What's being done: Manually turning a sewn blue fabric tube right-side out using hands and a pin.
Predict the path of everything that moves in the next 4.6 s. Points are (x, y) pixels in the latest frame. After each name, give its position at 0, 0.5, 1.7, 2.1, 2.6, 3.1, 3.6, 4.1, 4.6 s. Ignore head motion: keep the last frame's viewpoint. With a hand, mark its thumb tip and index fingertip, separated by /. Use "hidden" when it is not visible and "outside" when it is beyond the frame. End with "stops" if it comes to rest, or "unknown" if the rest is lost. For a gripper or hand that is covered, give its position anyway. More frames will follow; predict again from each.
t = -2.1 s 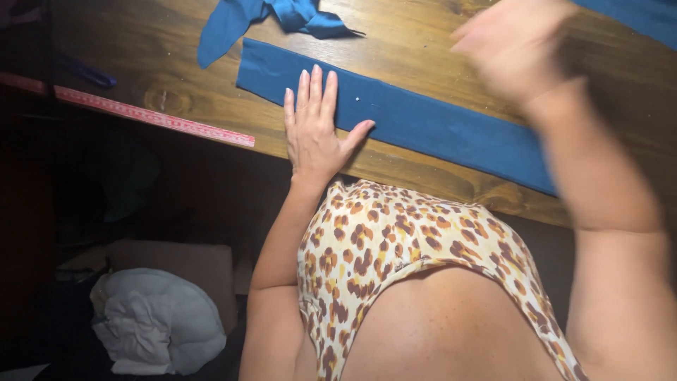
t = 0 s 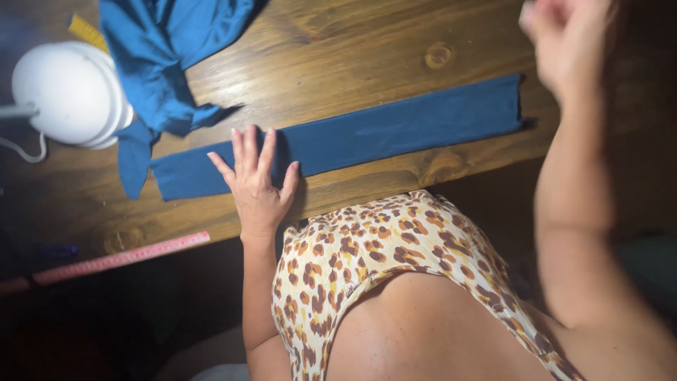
blue satin fabric tube: (344, 141) (327, 133) (268, 140) (264, 144) (264, 149) (263, 144) (271, 125) (260, 140) (263, 118)
left hand: (296, 161)/(270, 129) (284, 158)/(266, 141) (344, 119)/(334, 115) (339, 116)/(339, 107) (319, 110)/(315, 92) (328, 114)/(327, 87) (329, 103)/(332, 81) (294, 97)/(285, 91) (330, 120)/(318, 135)
right hand: (516, 33)/(540, 17) (466, 68)/(475, 68) (377, 106)/(379, 90) (345, 124)/(351, 94) (352, 120)/(345, 122) (352, 90)/(359, 83) (356, 115)/(354, 111) (372, 110)/(371, 108) (352, 117)/(354, 117)

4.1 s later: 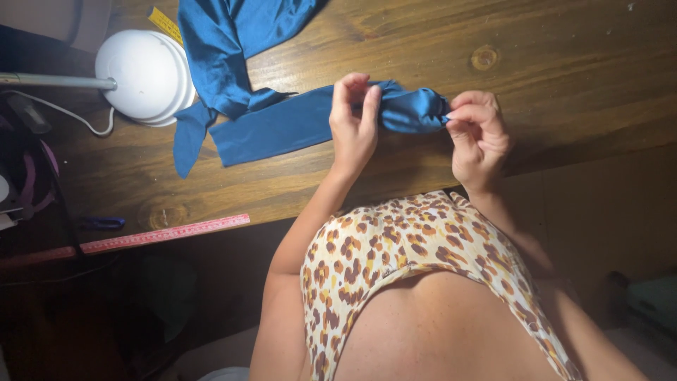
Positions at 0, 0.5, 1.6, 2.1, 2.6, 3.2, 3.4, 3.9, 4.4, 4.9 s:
blue satin fabric tube: (328, 116) (341, 96) (343, 107) (332, 108) (375, 109) (368, 85) (347, 88) (345, 84) (348, 96) (345, 125)
left hand: (373, 88)/(365, 80) (402, 117)/(386, 127) (449, 164)/(444, 156) (407, 94)/(393, 86) (353, 70)/(362, 90) (360, 90)/(338, 77) (395, 108)/(381, 108) (401, 114)/(391, 113) (428, 129)/(408, 134) (435, 153)/(420, 152)
right hand: (449, 117)/(447, 116) (428, 118)/(428, 120) (423, 127)/(426, 104) (415, 103)/(424, 115) (455, 108)/(451, 116) (451, 106)/(451, 102) (411, 117)/(417, 114) (409, 101)/(431, 99) (423, 115)/(421, 109) (413, 136)/(412, 132)

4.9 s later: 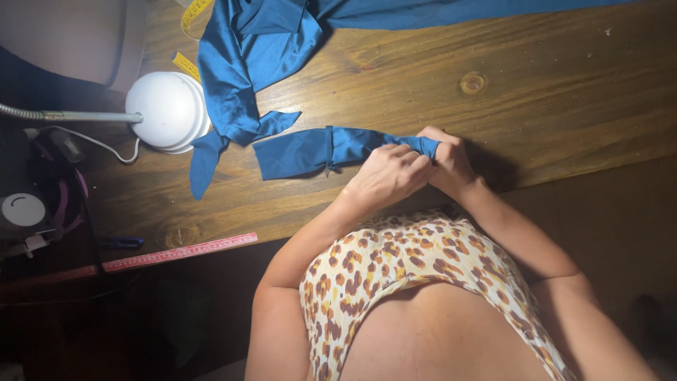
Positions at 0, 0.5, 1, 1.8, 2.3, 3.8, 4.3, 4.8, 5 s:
blue satin fabric tube: (347, 146) (357, 139) (385, 134) (331, 118) (336, 113) (337, 155) (323, 163) (300, 169) (302, 168)
left hand: (432, 169)/(419, 169) (351, 129)/(330, 116) (270, 130)/(265, 129) (378, 127)/(375, 120) (392, 129)/(393, 118) (250, 149)/(239, 144) (217, 171)/(197, 168) (404, 160)/(378, 159) (398, 149)/(382, 155)
right hand: (412, 155)/(411, 151) (404, 137)/(416, 140) (490, 111)/(504, 99) (404, 147)/(409, 148) (413, 128)/(423, 133) (405, 143)/(421, 154) (464, 113)/(465, 114) (402, 147)/(409, 135) (397, 150)/(408, 136)

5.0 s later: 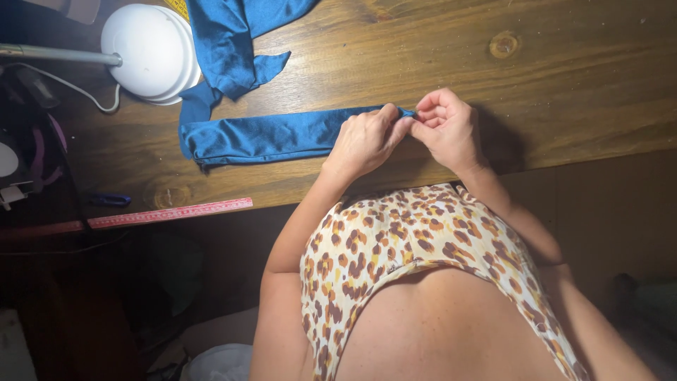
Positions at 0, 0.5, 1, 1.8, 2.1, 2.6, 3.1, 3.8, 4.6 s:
blue satin fabric tube: (301, 135) (307, 140) (314, 133) (333, 122) (328, 120) (321, 115) (319, 105) (340, 97) (356, 106)
left hand: (409, 123)/(390, 128) (396, 119)/(392, 123) (391, 122)/(391, 134) (405, 110)/(400, 90) (409, 112)/(395, 93) (417, 132)/(409, 107) (381, 115)/(375, 76) (360, 121)/(322, 65) (361, 130)/(336, 79)
right hand: (406, 122)/(419, 108) (415, 116)/(425, 104) (429, 116)/(438, 110) (443, 108)/(442, 109) (440, 114)/(434, 118) (422, 128)/(421, 139) (427, 106)/(432, 120) (449, 97)/(448, 101) (481, 96)/(486, 82)

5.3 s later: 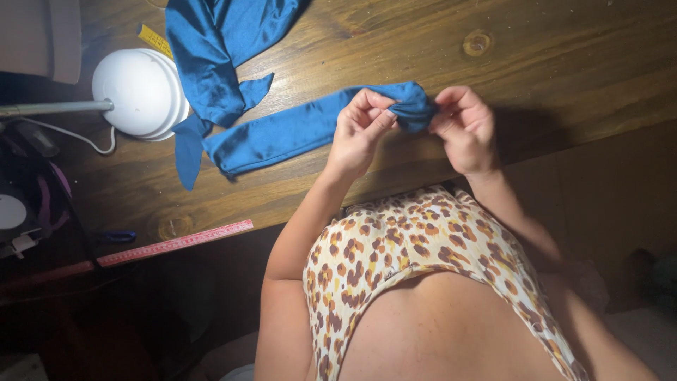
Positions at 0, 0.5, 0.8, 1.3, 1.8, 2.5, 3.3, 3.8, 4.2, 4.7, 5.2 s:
blue satin fabric tube: (323, 120) (313, 121) (314, 122) (319, 119) (312, 110) (314, 112) (308, 114) (320, 113) (321, 116) (321, 114) (365, 111)
left hand: (395, 114)/(395, 106) (397, 114)/(395, 93) (385, 105)/(385, 107) (388, 105)/(385, 97) (391, 112)/(372, 67) (423, 106)/(402, 76) (381, 94)/(381, 86) (392, 103)/(393, 93) (392, 105)/(391, 96) (389, 106)/(389, 94) (347, 125)/(341, 91)
right hand: (431, 116)/(438, 105) (419, 102)/(419, 103) (416, 105)/(416, 109) (418, 113)/(424, 103) (435, 104)/(441, 98) (436, 102)/(441, 102) (438, 94)/(438, 104) (433, 112)/(458, 114) (415, 117)/(434, 116) (415, 123)/(429, 114) (521, 85)/(534, 90)

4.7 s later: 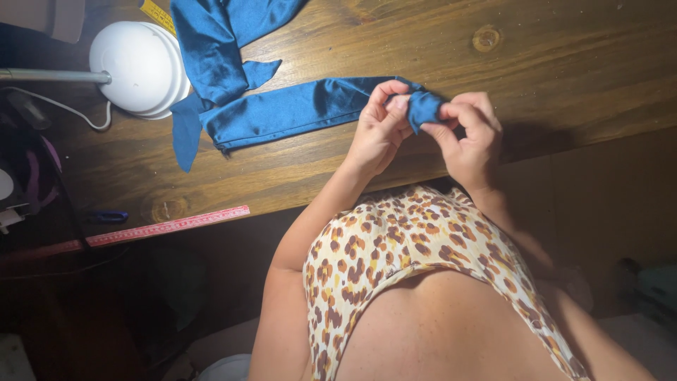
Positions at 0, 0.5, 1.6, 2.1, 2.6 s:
blue satin fabric tube: (328, 103) (374, 102) (370, 104) (382, 94) (395, 92)
left hand: (399, 99)/(400, 87) (354, 116)/(350, 79) (333, 125)/(330, 85) (228, 115)/(192, 101) (211, 135)/(216, 130)
right hand: (426, 119)/(441, 111) (537, 87)/(549, 94) (638, 68)/(653, 68) (552, 45)/(567, 38) (606, 6)/(595, 39)

